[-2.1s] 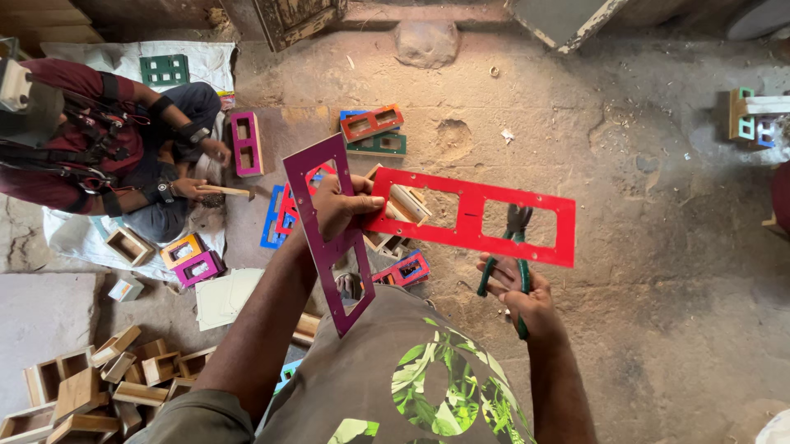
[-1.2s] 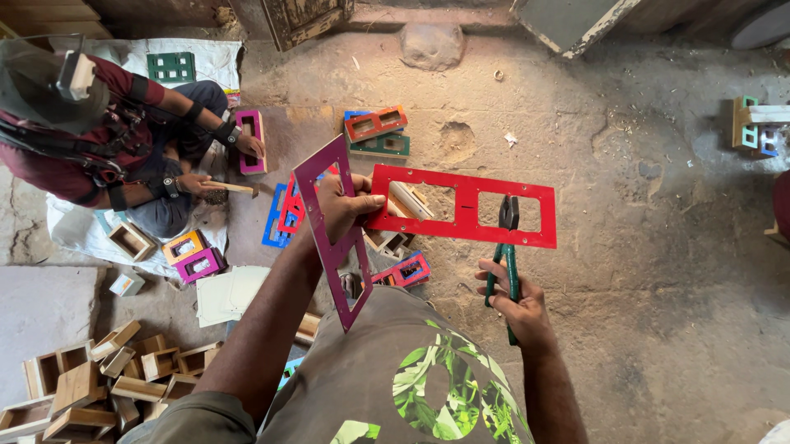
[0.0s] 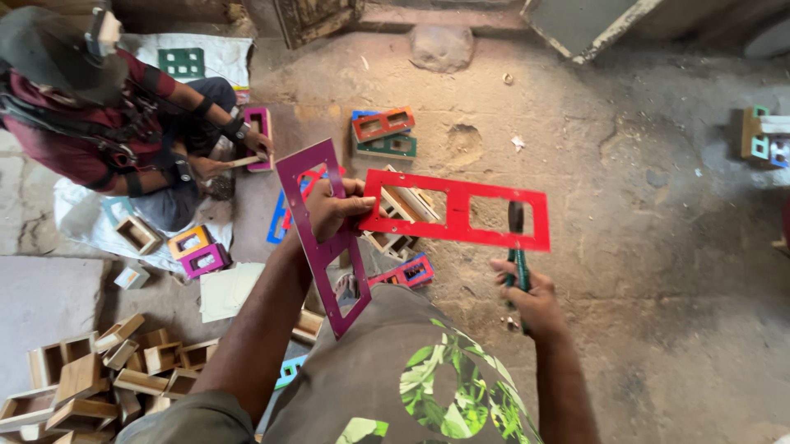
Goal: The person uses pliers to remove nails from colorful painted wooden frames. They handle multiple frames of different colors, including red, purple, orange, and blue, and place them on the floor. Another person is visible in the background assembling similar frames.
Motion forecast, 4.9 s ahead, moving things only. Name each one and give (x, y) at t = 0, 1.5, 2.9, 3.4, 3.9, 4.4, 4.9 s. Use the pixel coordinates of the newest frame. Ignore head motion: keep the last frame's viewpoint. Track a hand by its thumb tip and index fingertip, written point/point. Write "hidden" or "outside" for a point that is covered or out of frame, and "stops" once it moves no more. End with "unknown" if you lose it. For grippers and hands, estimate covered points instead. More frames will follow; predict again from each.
green-handled pliers: (516, 253) (462, 229) (543, 260) (475, 262) (479, 264) (479, 264) (524, 270)
red two-window frame: (457, 210) (313, 226) stops
purple two-window frame: (326, 248) (432, 222) (436, 177) (522, 219) (519, 227) (516, 230) (524, 232)
left hand: (370, 202)/(375, 202) (430, 192)/(431, 195) (345, 142)/(359, 160) (438, 191)/(453, 214) (444, 198)/(458, 220) (445, 200)/(458, 222) (441, 195)/(452, 212)
right hand: (505, 292)/(495, 265) (452, 271)/(458, 249) (529, 307)/(522, 279) (464, 313)/(461, 280) (467, 309)/(462, 278) (465, 309)/(461, 283) (502, 310)/(495, 283)

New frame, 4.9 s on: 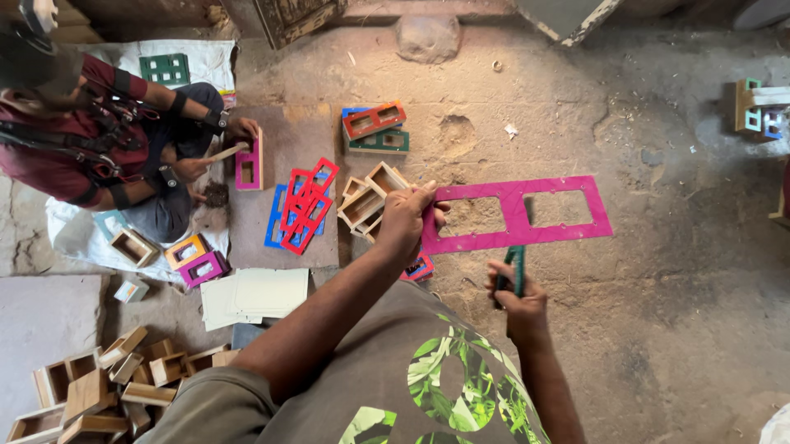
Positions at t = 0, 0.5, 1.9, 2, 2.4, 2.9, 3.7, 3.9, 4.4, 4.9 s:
green-handled pliers: (517, 253) (525, 253) (522, 255) (522, 255) (521, 255) (519, 255) (561, 262) (571, 238) (510, 213) (530, 243)
purple two-window frame: (515, 215) (495, 218) (492, 218) (488, 218) (489, 219) (487, 219) (483, 224) (511, 230) (480, 273) (434, 168)
left hand: (429, 183)/(442, 199) (419, 182)/(431, 205) (413, 177)/(421, 198) (413, 178)/(421, 199) (416, 178)/(423, 201) (415, 177)/(423, 201) (404, 184)/(413, 202) (433, 212)/(439, 229) (486, 241)/(476, 229) (348, 141)/(355, 153)
right hand: (498, 295)/(489, 268) (506, 299)/(500, 265) (510, 302)/(500, 272) (509, 300)/(500, 272) (507, 297)/(500, 273) (504, 297)/(497, 274) (551, 285)/(536, 264) (554, 246)/(548, 242) (491, 257)/(493, 252) (515, 289)/(506, 261)

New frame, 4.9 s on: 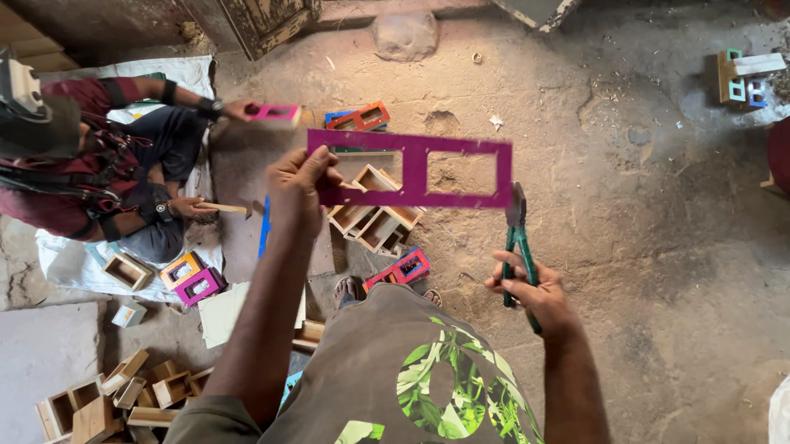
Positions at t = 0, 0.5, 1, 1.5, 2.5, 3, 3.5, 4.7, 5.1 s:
green-handled pliers: (517, 237) (490, 237) (498, 239) (499, 239) (508, 241) (508, 245) (507, 250) (463, 258) (463, 259)
purple two-window frame: (413, 169) (453, 197) (451, 204) (450, 204) (453, 208) (465, 217) (468, 220) (420, 245) (415, 238)
left hand: (324, 149)/(333, 160) (375, 175)/(385, 185) (380, 176)/(389, 186) (379, 174)/(390, 187) (385, 182)/(393, 193) (400, 189)/(410, 202) (399, 192)/(410, 203) (424, 207)/(432, 218) (428, 213)/(434, 223)
right hand: (505, 283)/(495, 256) (485, 293)/(471, 254) (489, 290)/(476, 253) (490, 289)/(477, 255) (489, 280)/(483, 260) (486, 280)/(476, 273) (501, 290)/(484, 260) (463, 308)/(447, 286) (459, 302)/(442, 291)

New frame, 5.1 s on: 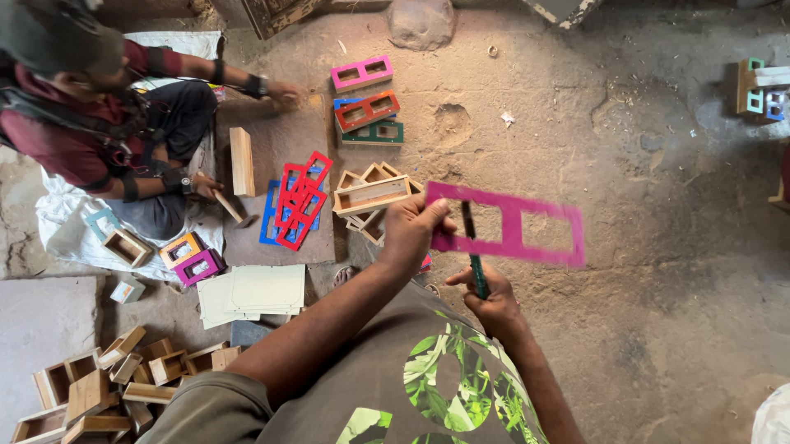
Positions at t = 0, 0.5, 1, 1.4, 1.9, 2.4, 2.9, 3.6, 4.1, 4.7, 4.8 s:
green-handled pliers: (474, 253) (481, 274) (478, 292) (455, 268) (421, 203) (461, 205) (463, 211) (502, 247) (561, 238) (601, 259) (608, 255)
purple two-window frame: (510, 226) (413, 185) (318, 198) stops
orange two-window frame: hidden hidden hidden hidden hidden hidden outside (511, 222) (517, 252) (557, 240) (561, 236)
bunch of red and blue frames: (422, 264) (422, 264) (422, 264) (422, 264) (422, 264) outside outside (487, 203) (522, 224) (512, 232) (510, 231)
left hand: (444, 204)/(449, 215) (375, 196)/(382, 195) (257, 239)/(248, 259) (277, 262)/(268, 271) (344, 174)/(330, 171) (390, 56)/(372, 42) (403, 74)/(397, 63) (432, 237)/(438, 219) (447, 241)/(455, 223) (452, 229)/(456, 215) (456, 237)/(459, 226)
right hand: (467, 296)/(451, 284) (496, 305)/(489, 298) (482, 319)/(482, 315) (446, 287)/(439, 281) (405, 225)/(402, 219) (438, 253)/(422, 247) (439, 258)/(427, 250) (492, 251)/(485, 237) (533, 255)/(533, 263) (588, 250)/(580, 243) (592, 252)/(580, 246)

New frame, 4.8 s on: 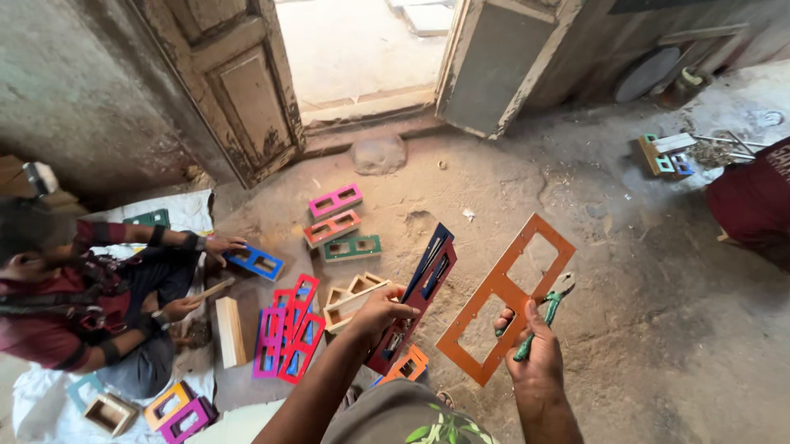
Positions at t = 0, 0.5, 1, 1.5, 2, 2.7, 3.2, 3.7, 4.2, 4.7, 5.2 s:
green-handled pliers: (549, 306) (554, 288) (536, 288) (499, 326) (505, 311) (501, 314) (511, 314) (463, 314) (461, 313) (459, 314) (495, 337)
orange two-window frame: (506, 296) (518, 263) (500, 267) (465, 280) (464, 273) (461, 276) (466, 277) (486, 263) (489, 270) (487, 276) (483, 286)
bunch of red and blue frames: (415, 300) (451, 256) (441, 204) (435, 153) (396, 170) (381, 181) (375, 191) (373, 207) (373, 215) (372, 215) (367, 211)
left hand: (415, 315)/(418, 305) (413, 279)/(418, 277) (412, 272)/(409, 258) (381, 248)/(374, 231) (379, 251)/(371, 237) (379, 251)/(371, 235) (382, 258)/(376, 246) (405, 263)/(398, 249) (412, 266)/(404, 248) (410, 267)/(404, 249) (397, 266)/(393, 250)
right hand: (534, 306)/(525, 302) (541, 278)/(530, 273) (519, 306)/(508, 307) (487, 358)/(483, 330) (488, 350)/(485, 325) (484, 349)/(480, 328) (503, 336)/(498, 322) (468, 363)/(455, 331) (459, 357)/(447, 332) (455, 357)/(444, 336) (482, 342)/(473, 322)

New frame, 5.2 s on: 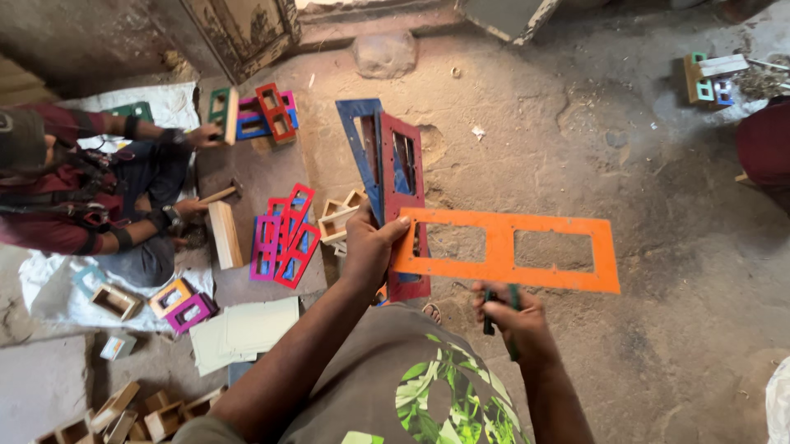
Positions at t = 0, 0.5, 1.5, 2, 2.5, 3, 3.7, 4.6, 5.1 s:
green-handled pliers: (504, 300) (586, 232) (533, 219) (710, 260) (463, 294) (470, 258) (470, 262) (514, 262) (520, 262)
orange two-window frame: (500, 248) (531, 242) (483, 259) (467, 237) (482, 187) (505, 215) (507, 222) (500, 227) (491, 223)
bunch of red and blue frames: (395, 200) (406, 200) (401, 185) (369, 185) (384, 194) (406, 203) (408, 205) (397, 199) (388, 195)
left hand: (405, 219)/(401, 200) (416, 230)/(412, 209) (411, 224)/(397, 180) (385, 211)/(374, 191) (403, 212)/(388, 193) (429, 227)/(413, 198) (431, 231)/(416, 200) (412, 221)/(404, 197) (406, 218)/(394, 196)
right hand: (489, 304)/(481, 282) (549, 260)/(549, 249) (521, 261)/(522, 236) (625, 326)/(637, 283) (483, 341)/(458, 306) (473, 308)/(453, 269) (474, 310)/(452, 276) (512, 318)/(490, 272) (509, 317)/(498, 273)

